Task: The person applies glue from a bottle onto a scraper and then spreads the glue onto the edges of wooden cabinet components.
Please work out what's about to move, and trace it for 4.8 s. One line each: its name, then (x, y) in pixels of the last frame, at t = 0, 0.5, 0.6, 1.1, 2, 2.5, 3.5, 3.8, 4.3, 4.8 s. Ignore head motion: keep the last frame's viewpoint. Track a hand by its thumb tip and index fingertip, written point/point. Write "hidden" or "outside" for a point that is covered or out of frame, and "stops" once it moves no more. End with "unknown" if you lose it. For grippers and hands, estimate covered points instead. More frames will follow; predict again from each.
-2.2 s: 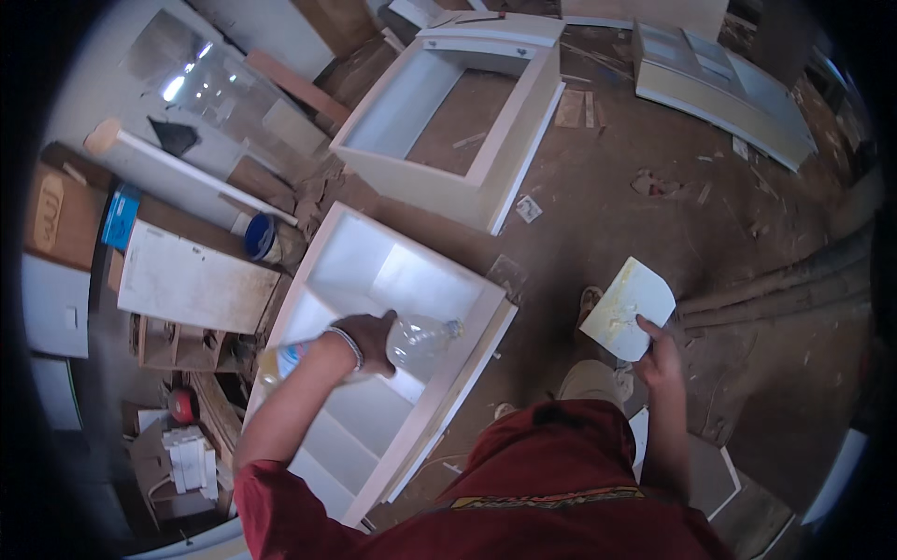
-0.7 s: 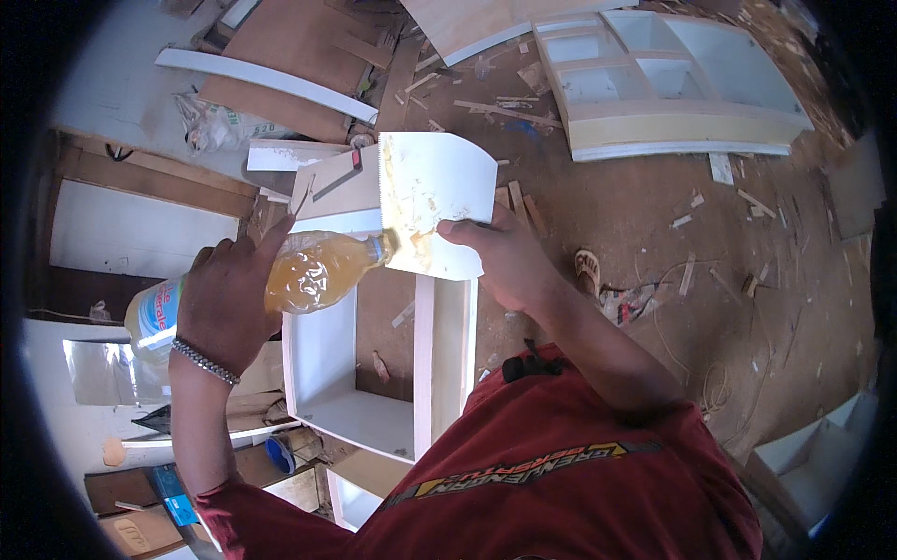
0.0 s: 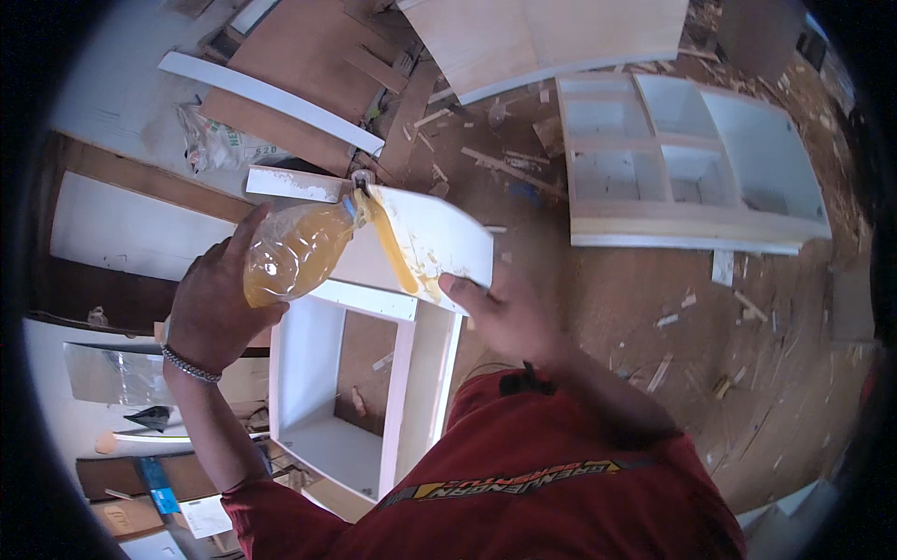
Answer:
clear plastic bottle of yellow glue: (280, 263) (346, 184) (353, 169) (309, 153) (318, 213) (466, 293) (450, 272) (441, 279) stops
white notched glue scraper: (432, 245) (413, 99) (382, 77) (275, 86) (260, 120) (230, 195) (362, 305) (382, 311) (388, 313) (398, 329)
left hand: (272, 307)/(262, 208) (353, 209)/(333, 170) (363, 188)/(339, 164) (325, 150)/(297, 162) (311, 202)/(312, 230) (447, 297)/(476, 319) (434, 272)/(454, 261) (426, 277)/(449, 270) stops
right hand: (445, 282)/(440, 260) (420, 103)/(415, 99) (393, 72)/(388, 71) (281, 78)/(277, 83) (262, 109)/(253, 118) (225, 169)/(222, 183) (353, 316)/(353, 326) (379, 309)/(373, 335) (383, 311)/(378, 332) (394, 326)/(388, 345)

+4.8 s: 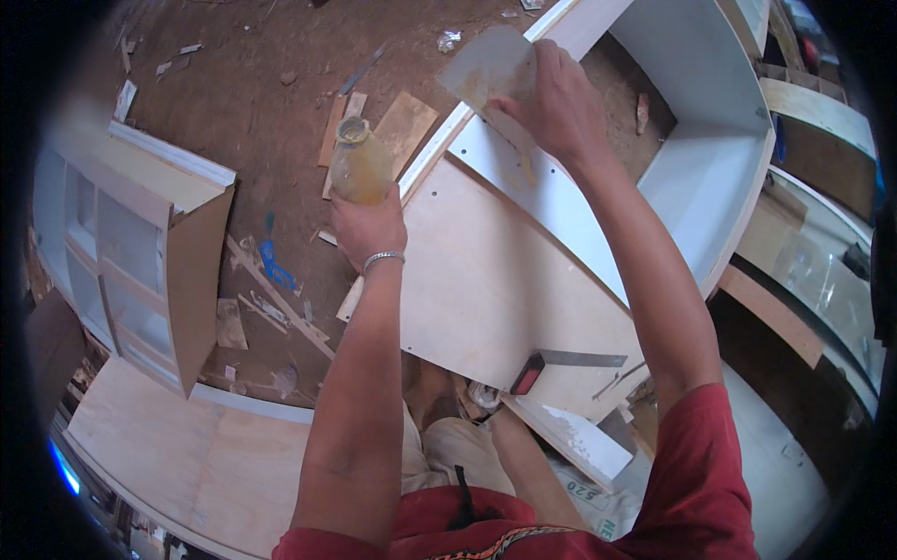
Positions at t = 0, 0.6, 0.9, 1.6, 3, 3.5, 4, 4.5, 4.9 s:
clear plastic bottle of yellow glue: (360, 167) (355, 165) (352, 165) (352, 166) (339, 168) (331, 163) (331, 163) (319, 158) (318, 157)
white notched glue scraper: (493, 84) (531, 153) (525, 154) (524, 81) (609, 162) (592, 226) (626, 176) (628, 246) (629, 238)
left hand: (391, 187)/(338, 188) (388, 185)/(336, 187) (388, 186)/(335, 187) (389, 187)/(342, 192) (381, 185)/(328, 187) (377, 183)/(327, 186) (379, 180)/(326, 190) (369, 175)/(319, 184) (368, 176)/(320, 180)
right hand: (500, 98)/(534, 59) (539, 169)/(573, 128) (534, 168)/(569, 133) (536, 94)/(568, 62) (611, 181)/(652, 158) (599, 239)/(631, 209) (627, 190)/(666, 169) (633, 262)/(661, 238) (631, 253)/(666, 227)

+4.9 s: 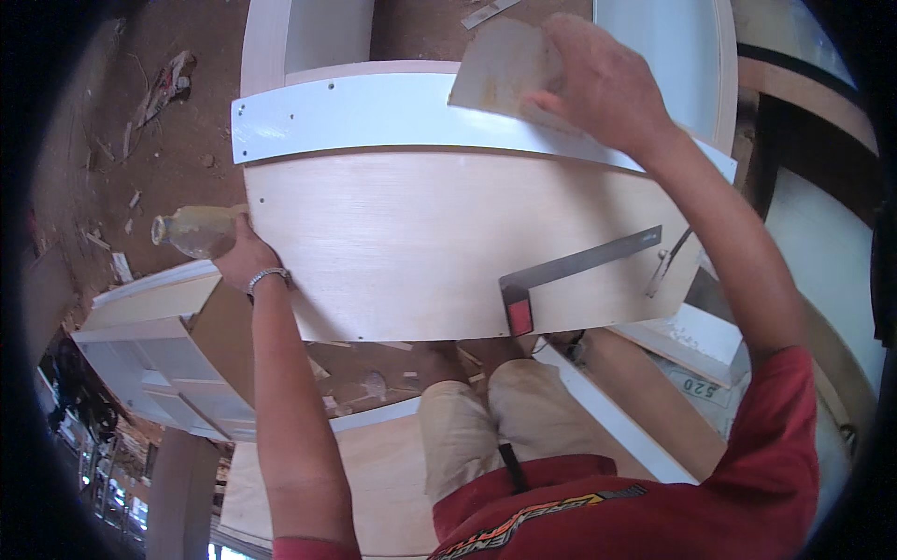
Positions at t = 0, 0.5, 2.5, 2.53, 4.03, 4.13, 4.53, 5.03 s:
clear plastic bottle of yellow glue: (203, 231) (185, 250) (297, 333) (299, 333) (259, 348) (270, 328) (284, 332) (264, 328)
white notched glue scraper: (507, 73) (591, 45) (655, 136) (654, 131) hidden hidden (724, 146) (732, 128)
left hand: (244, 213)/(225, 240) (234, 238)/(207, 253) (416, 249)/(361, 244) (417, 249)/(363, 245) (379, 253)/(336, 263) (381, 251)/(339, 259) (384, 254)/(355, 260) (366, 256)/(336, 263)
right hand: (532, 90)/(548, 23) (617, 66)/(650, 26) (663, 149)/(677, 104) (662, 145)/(678, 100) unknown

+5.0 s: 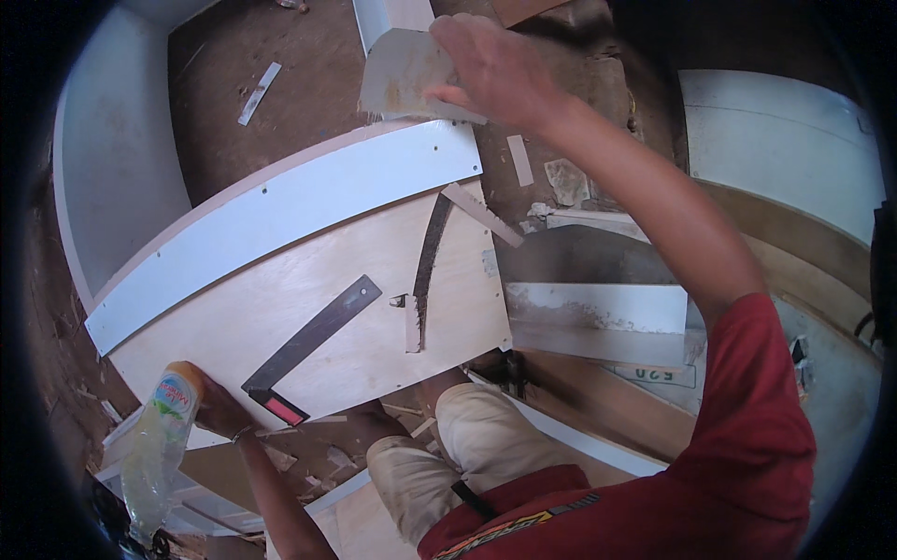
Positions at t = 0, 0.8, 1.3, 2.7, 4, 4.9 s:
clear plastic bottle of yellow glue: (157, 445) (168, 427) (154, 449) (119, 470) (132, 415) (131, 419)
white notched glue scraper: (411, 77) (438, 107) (166, 534) (92, 315) (71, 302) (100, 323)
left hand: (206, 379)/(193, 388) (215, 367)/(190, 374) (247, 513)/(234, 498) (121, 430)/(121, 436) (144, 387)/(145, 396) (144, 389)/(145, 400)
right hand: (435, 86)/(438, 36) (523, 140)/(484, 106) outside/(186, 541) (90, 316)/(69, 281) (73, 302)/(54, 277) (104, 319)/(82, 299)

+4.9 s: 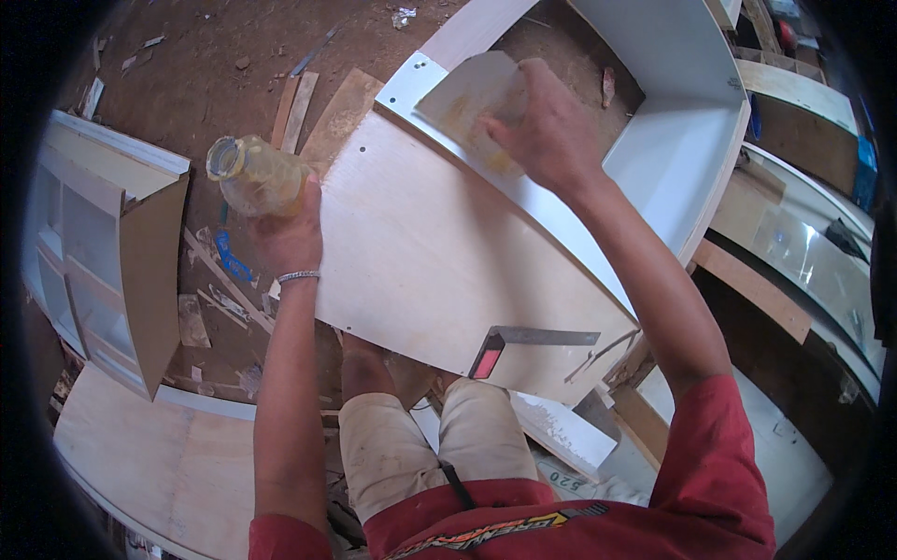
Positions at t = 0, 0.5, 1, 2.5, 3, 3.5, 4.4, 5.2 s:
clear plastic bottle of yellow glue: (261, 179) (259, 177) (261, 182) (252, 179) (246, 187) (212, 168) (211, 159) (176, 172)
white notched glue scraper: (474, 108) (489, 78) (539, 150) (575, 205) (628, 193) (610, 239) (643, 256) (657, 284)
left hand: (315, 178)/(268, 176) (312, 176)/(267, 173) (311, 179)/(265, 179) (297, 175)/(261, 183) (295, 177)/(246, 184) (269, 166)/(211, 187) (261, 160)/(224, 186) (236, 163)/(204, 213)
right hand: (490, 121)/(519, 81) (502, 85)/(535, 53) (550, 162)/(581, 124) (584, 212)/(608, 185) (628, 212)/(663, 187) (622, 245)/(639, 223) (643, 269)/(663, 249) (656, 296)/(677, 279)

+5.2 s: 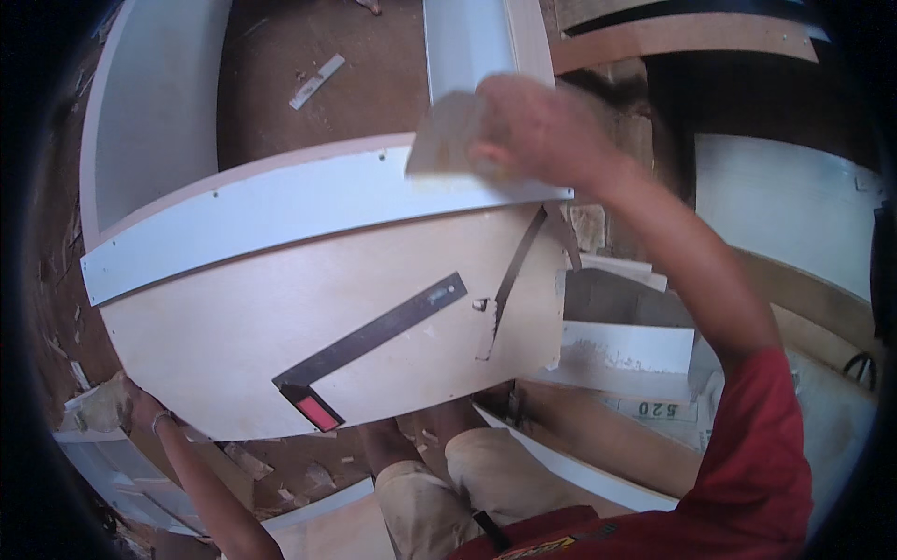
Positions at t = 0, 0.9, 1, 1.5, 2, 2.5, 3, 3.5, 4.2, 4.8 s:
clear plastic bottle of yellow glue: (101, 406) (99, 408) (100, 408) (98, 410) (86, 456) outside hidden hidden hidden hidden
white notched glue scraper: (455, 137) (538, 120) (526, 153) (554, 100) (676, 96) hidden hidden hidden hidden hidden
left hand: (126, 370)/(147, 405) (124, 371)/(117, 392) (124, 371)/(116, 392) (122, 373)/(116, 393) (95, 440)/(83, 441) outside unknown
right hand: (479, 154)/(482, 96) (549, 142)/(560, 97) (544, 151)/(553, 106) (571, 112)/(591, 76) (724, 75)/(689, 58) unknown

